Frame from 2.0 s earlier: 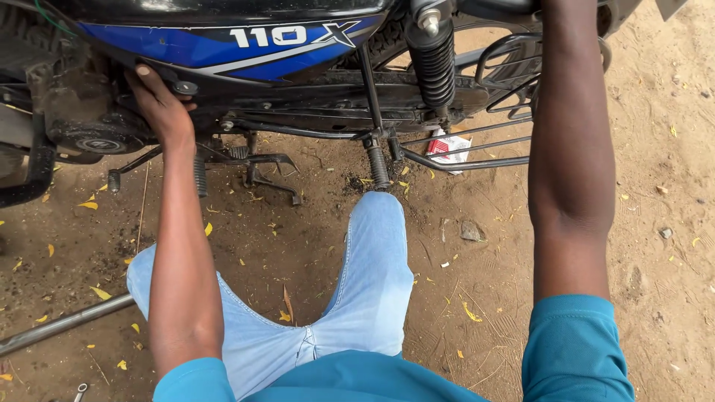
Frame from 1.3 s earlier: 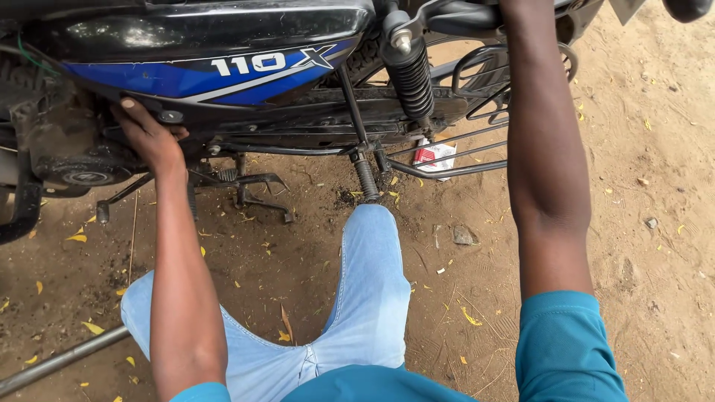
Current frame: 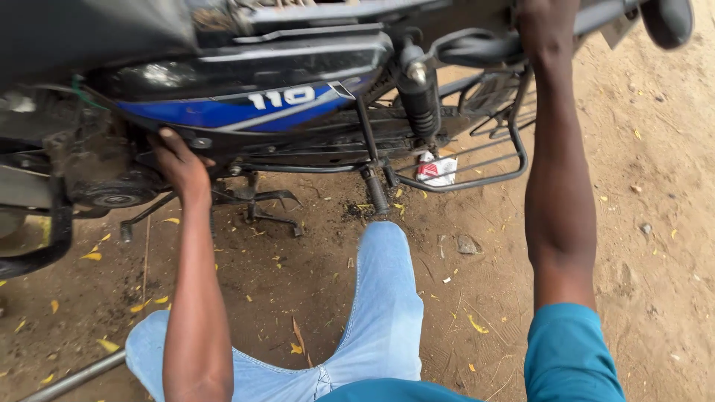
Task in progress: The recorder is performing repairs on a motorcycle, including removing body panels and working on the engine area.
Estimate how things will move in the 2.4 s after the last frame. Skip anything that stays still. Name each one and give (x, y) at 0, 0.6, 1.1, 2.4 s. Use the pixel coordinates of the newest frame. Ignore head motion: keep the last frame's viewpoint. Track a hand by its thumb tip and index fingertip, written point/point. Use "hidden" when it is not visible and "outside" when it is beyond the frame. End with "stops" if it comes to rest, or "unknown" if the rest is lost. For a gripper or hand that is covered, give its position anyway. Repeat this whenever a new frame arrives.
left hand: (164, 131)/(164, 127) (45, 119)/(157, 55) unknown
right hand: outside/(525, 1) outside unknown

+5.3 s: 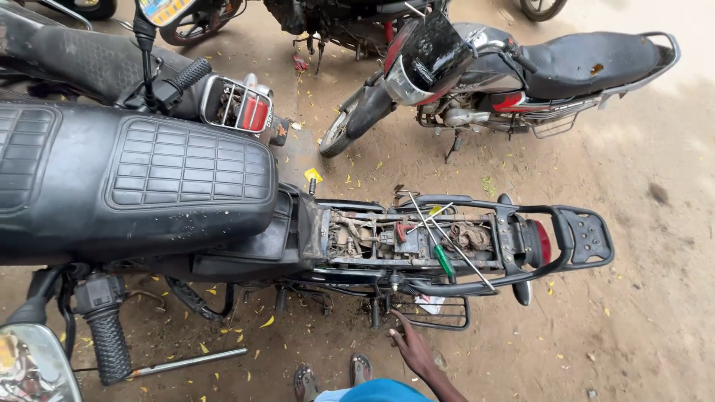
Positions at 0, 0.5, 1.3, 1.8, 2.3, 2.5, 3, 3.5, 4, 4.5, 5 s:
bunch of keys: hidden hidden hidden hidden hidden outside (284, 343) (264, 338) (291, 347) (326, 316) (318, 301)
right hand: (390, 330)/(392, 309) (397, 335)/(397, 313) (401, 344)/(397, 326) (393, 341)/(388, 331) (391, 358)/(388, 349) (383, 363)/(378, 355) (305, 366)/(292, 331) (273, 326)/(274, 311) (284, 348)/(286, 327) (335, 313)/(325, 307) (319, 304)/(322, 302)

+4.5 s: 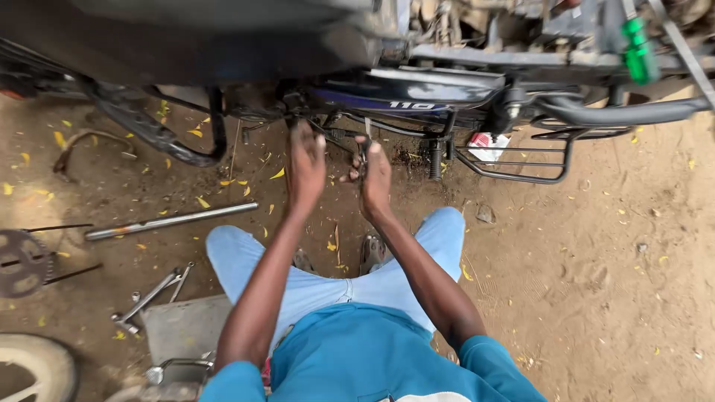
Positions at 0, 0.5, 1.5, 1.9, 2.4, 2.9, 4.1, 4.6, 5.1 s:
bunch of keys: (364, 151) (339, 143) (337, 128) (332, 123) (335, 118) hidden (335, 110) (339, 138) (351, 148)
left hand: (324, 139)/(305, 122) (325, 112)/(312, 94) (329, 103)/(319, 86) (326, 101)/(316, 81) (327, 99)/(317, 79) (323, 92)/(311, 77) (332, 97)/(324, 81) (339, 117)/(333, 102) (334, 119)/(325, 100)
right hand: (380, 146)/(362, 139) (342, 147)/(345, 145) (334, 130)/(343, 126) (326, 125)/(336, 124) (329, 121)/(339, 121) (335, 131)/(338, 128) (344, 106)/(336, 103) (344, 129)/(337, 136) (350, 150)/(351, 151)

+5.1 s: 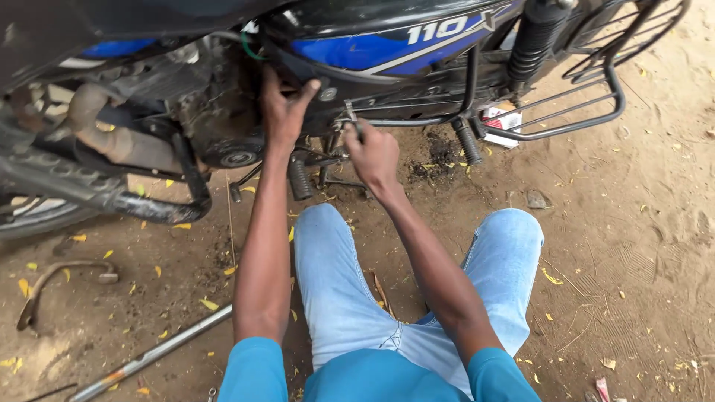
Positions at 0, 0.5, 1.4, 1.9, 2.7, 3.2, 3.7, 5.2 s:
bunch of keys: (351, 123) (447, 81) outside outside outside outside outside outside
left hand: (315, 80)/(296, 65) (243, 60)/(237, 54) (242, 66)/(253, 59) (254, 48)/(262, 39) (253, 51)/(270, 45) (251, 46)/(264, 40) (252, 45)/(265, 41) (248, 41)/(256, 31)
right hand: (350, 123)/(352, 130) (445, 57)/(433, 57) outside outside outside outside outside outside

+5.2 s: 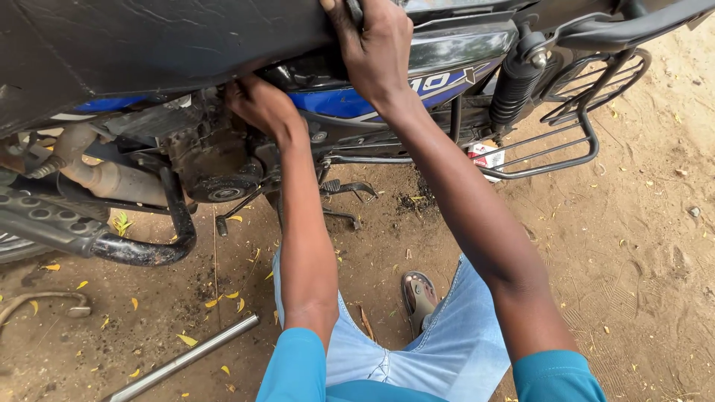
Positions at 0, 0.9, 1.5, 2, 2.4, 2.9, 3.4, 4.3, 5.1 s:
bunch of keys: (354, 10) outside outside (346, 2) (508, 90) (474, 104) (485, 90) (479, 97) (455, 93)
black and blue 110X side panel: (385, 84) (385, 84) (385, 84) (390, 100) (380, 93) (375, 89) (371, 83) (373, 76) (370, 83)
left hand: (240, 66)/(248, 56) (244, 67)/(246, 55) (240, 64)/(242, 54) (238, 86)/(271, 101) (229, 86)/(251, 96) (217, 78)/(245, 86) (212, 75)/(241, 68) (233, 83)/(237, 73) (243, 97)/(247, 89)
right hand: outside outside outside (322, 6)/outside (509, 80)/(497, 68) (508, 63)/(486, 66) (507, 56)/(485, 64) (503, 63)/(481, 75) (482, 64)/(462, 71)

